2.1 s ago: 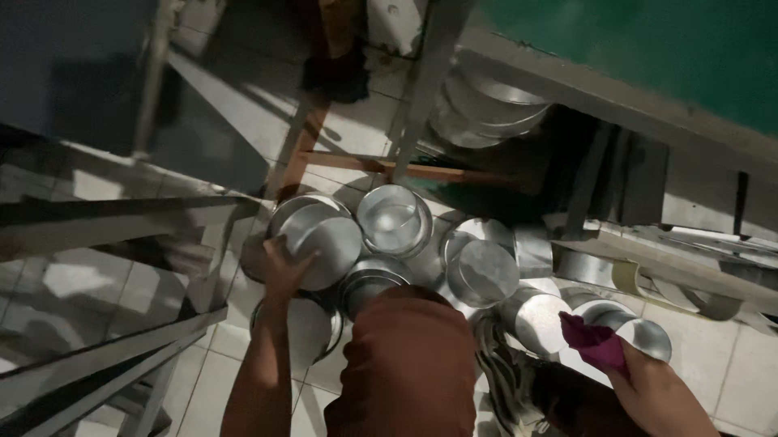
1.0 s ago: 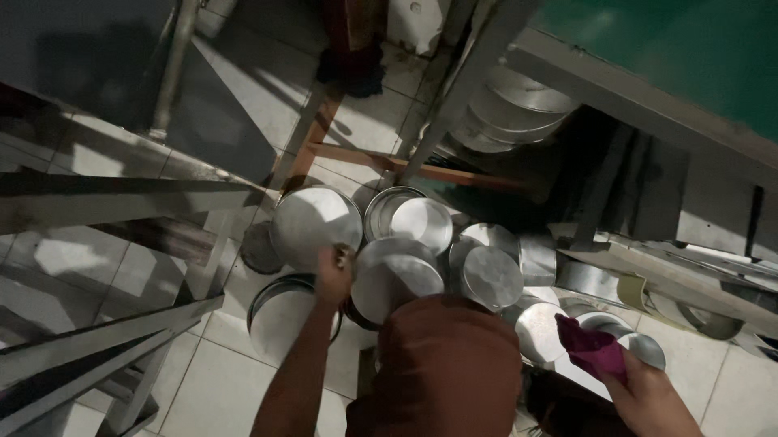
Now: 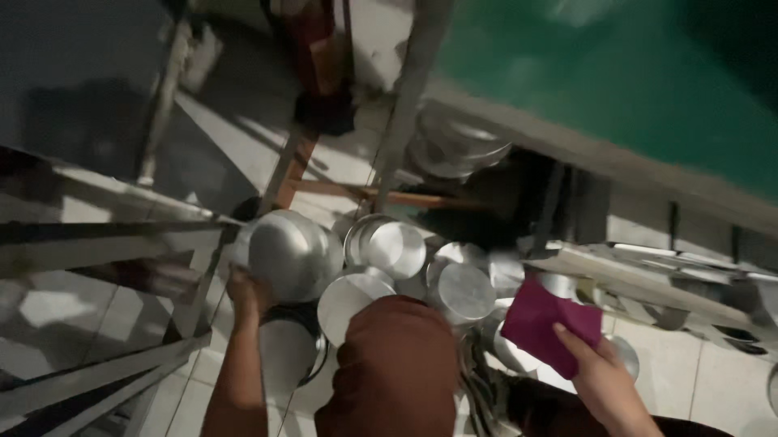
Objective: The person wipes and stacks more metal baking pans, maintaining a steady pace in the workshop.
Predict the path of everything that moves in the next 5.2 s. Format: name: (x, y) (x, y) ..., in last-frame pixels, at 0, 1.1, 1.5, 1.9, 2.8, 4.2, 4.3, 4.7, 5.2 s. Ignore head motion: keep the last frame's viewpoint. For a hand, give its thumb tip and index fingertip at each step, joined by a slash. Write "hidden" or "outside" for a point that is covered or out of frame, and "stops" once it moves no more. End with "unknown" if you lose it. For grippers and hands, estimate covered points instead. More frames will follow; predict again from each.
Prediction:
magenta cloth: (550, 325) (683, 356) (633, 333) (615, 317) (595, 305) (645, 348) (698, 349) (597, 313) (622, 308)
round metal baking pan: (283, 256) outside outside outside outside outside outside outside outside
left hand: (245, 267)/(245, 263) (608, 339)/(572, 291) (577, 316)/(560, 290) (584, 325)/(558, 290) (592, 328)/(563, 287) (578, 305)/(546, 263) (579, 308)/(547, 267) (561, 306)/(544, 274) (586, 328)/(563, 289)
right hand: (558, 329)/(552, 324) (706, 387)/(714, 352) (624, 362)/(649, 329) (594, 352)/(613, 308) (576, 349)/(597, 299) (660, 346)/(637, 329) (674, 344)/(657, 322) (577, 355)/(595, 304) (593, 346)/(618, 296)

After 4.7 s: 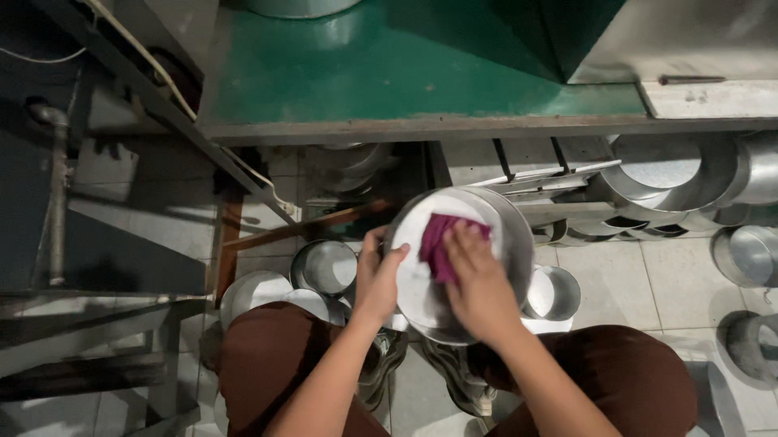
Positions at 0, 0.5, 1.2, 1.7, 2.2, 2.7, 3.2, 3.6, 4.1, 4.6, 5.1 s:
magenta cloth: (447, 243) (459, 230) (465, 228) (420, 308) (487, 249) (470, 276) (457, 244) (425, 287) (499, 232) (424, 309) (457, 284)
round metal baking pan: (459, 265) (466, 275) (461, 275) (445, 243) (470, 267) (442, 257) (454, 289) (433, 252) (468, 269) (450, 247) (436, 248)
left hand: (406, 246)/(395, 229) (422, 255)/(409, 234) (414, 254)/(405, 234) (410, 254)/(389, 220) (451, 270)/(436, 223) (398, 235)/(390, 207) (415, 239)/(411, 221) (387, 227)/(376, 204) (433, 263)/(420, 222) (412, 246)/(399, 214) (384, 227)/(379, 205)
right hand: (450, 283)/(440, 236) (456, 269)/(448, 222) (480, 262)/(461, 221) (421, 303)/(405, 293) (497, 242)/(485, 236) (476, 294)/(467, 285) (475, 266)/(455, 239) (447, 298)/(431, 282) (510, 232)/(504, 232) (442, 316)/(428, 319) (461, 295)/(452, 298)

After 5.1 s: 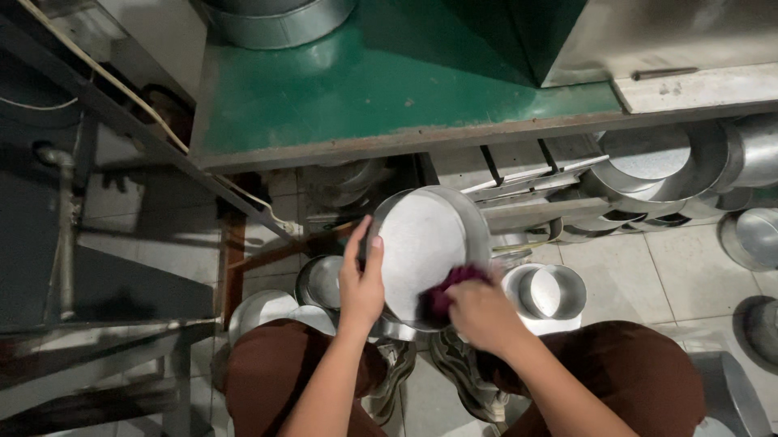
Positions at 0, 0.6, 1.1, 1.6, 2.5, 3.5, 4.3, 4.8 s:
magenta cloth: (455, 291) (474, 282) (502, 236) (427, 268) (449, 275) (450, 280) (415, 268) (434, 260)
round metal baking pan: (428, 257) (457, 277) (447, 279) (438, 272) (447, 266) (450, 270) (442, 256) (443, 257)
left hand: (375, 240)/(370, 219) (405, 252)/(384, 239) (427, 267)/(412, 282) (388, 246)/(382, 281) (395, 247)/(397, 277) (403, 254)/(404, 285) (385, 248)/(390, 282) (382, 248)/(390, 280)
right hand: (459, 302)/(451, 306) (456, 282)/(485, 301) (503, 247)/(499, 246) (449, 306)/(422, 271) (497, 250)/(505, 223) (467, 263)/(483, 236) (431, 295)/(422, 260) (480, 276)/(477, 257)

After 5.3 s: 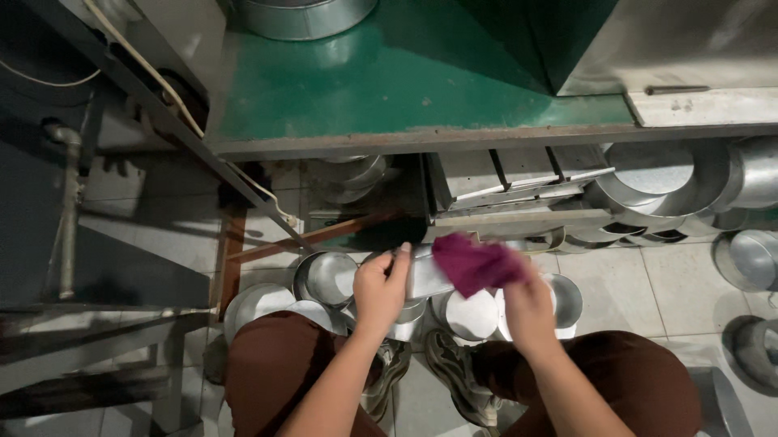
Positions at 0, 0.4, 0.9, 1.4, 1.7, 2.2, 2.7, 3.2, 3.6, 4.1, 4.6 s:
magenta cloth: (477, 263) (514, 248) (455, 264) (458, 256) (482, 254) (458, 254) (523, 251) (455, 268) (439, 264) (423, 283) (466, 263)
round metal baking pan: (442, 268) (446, 267) (430, 265) (433, 266) (427, 267) (429, 267) (441, 272) (442, 279) (433, 268) (427, 259) (423, 260)
left hand: (407, 247)/(404, 283) (403, 248)/(405, 280) (386, 241)/(374, 282) (387, 243)/(370, 281) (374, 241)/(365, 274) (382, 245)/(383, 275) (374, 242)/(375, 262) (427, 259)/(411, 284) (394, 242)/(385, 281) (380, 239)/(371, 280) (376, 245)/(364, 280)
right hand: (504, 272)/(492, 254) (521, 252)/(526, 240) (466, 293)/(458, 256) (464, 296)/(451, 253) (494, 283)/(474, 255) (474, 282)/(452, 247) (513, 251)/(492, 233) (476, 288)/(453, 251) (443, 301)/(433, 265) (439, 320)/(419, 281) (480, 302)/(462, 265)

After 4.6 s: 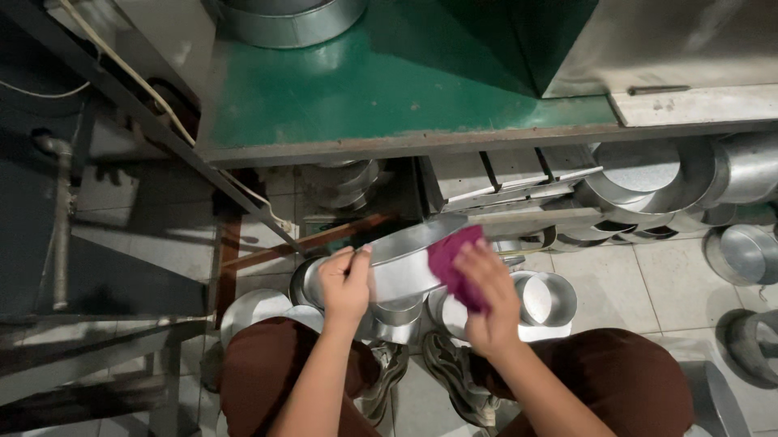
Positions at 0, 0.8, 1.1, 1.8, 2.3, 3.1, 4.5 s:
magenta cloth: (457, 263) (454, 262) (443, 270) (491, 256) (425, 283) (437, 276) (432, 263)
round metal baking pan: (416, 261) (418, 260) (411, 256) (442, 274) (428, 269) (414, 262) (416, 258)
left hand: (368, 248)/(357, 283) (370, 249)/(352, 283) (364, 248)/(349, 283) (422, 273)/(411, 273) (381, 246)/(369, 284) (371, 243)/(359, 279) (375, 245)/(366, 283)
right hand: (472, 301)/(453, 265) (463, 299)/(447, 263) (459, 313)/(439, 271) (491, 258)/(475, 242) (449, 317)/(420, 288) (456, 300)/(436, 276) (441, 316)/(426, 266)

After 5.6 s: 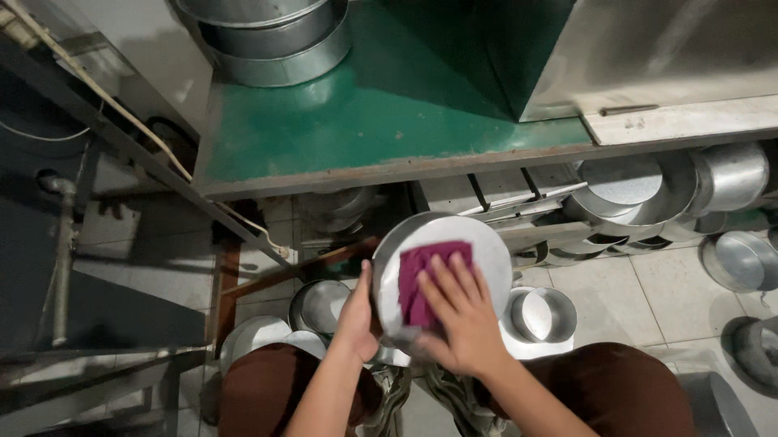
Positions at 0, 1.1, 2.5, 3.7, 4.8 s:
magenta cloth: (432, 277) (411, 308) (437, 272) (422, 288) (433, 276)
round metal baking pan: (441, 282) (421, 266) (436, 286) (431, 283) (439, 284)
left hand: (366, 259)/(400, 270) (339, 260)/(381, 260) (360, 262)/(392, 272) (365, 261)/(386, 275) (364, 267)/(393, 272)
right hand: (410, 340)/(416, 281) (422, 341)/(403, 312) (419, 308)/(420, 272) (417, 316)/(411, 280) (457, 275)/(466, 263)

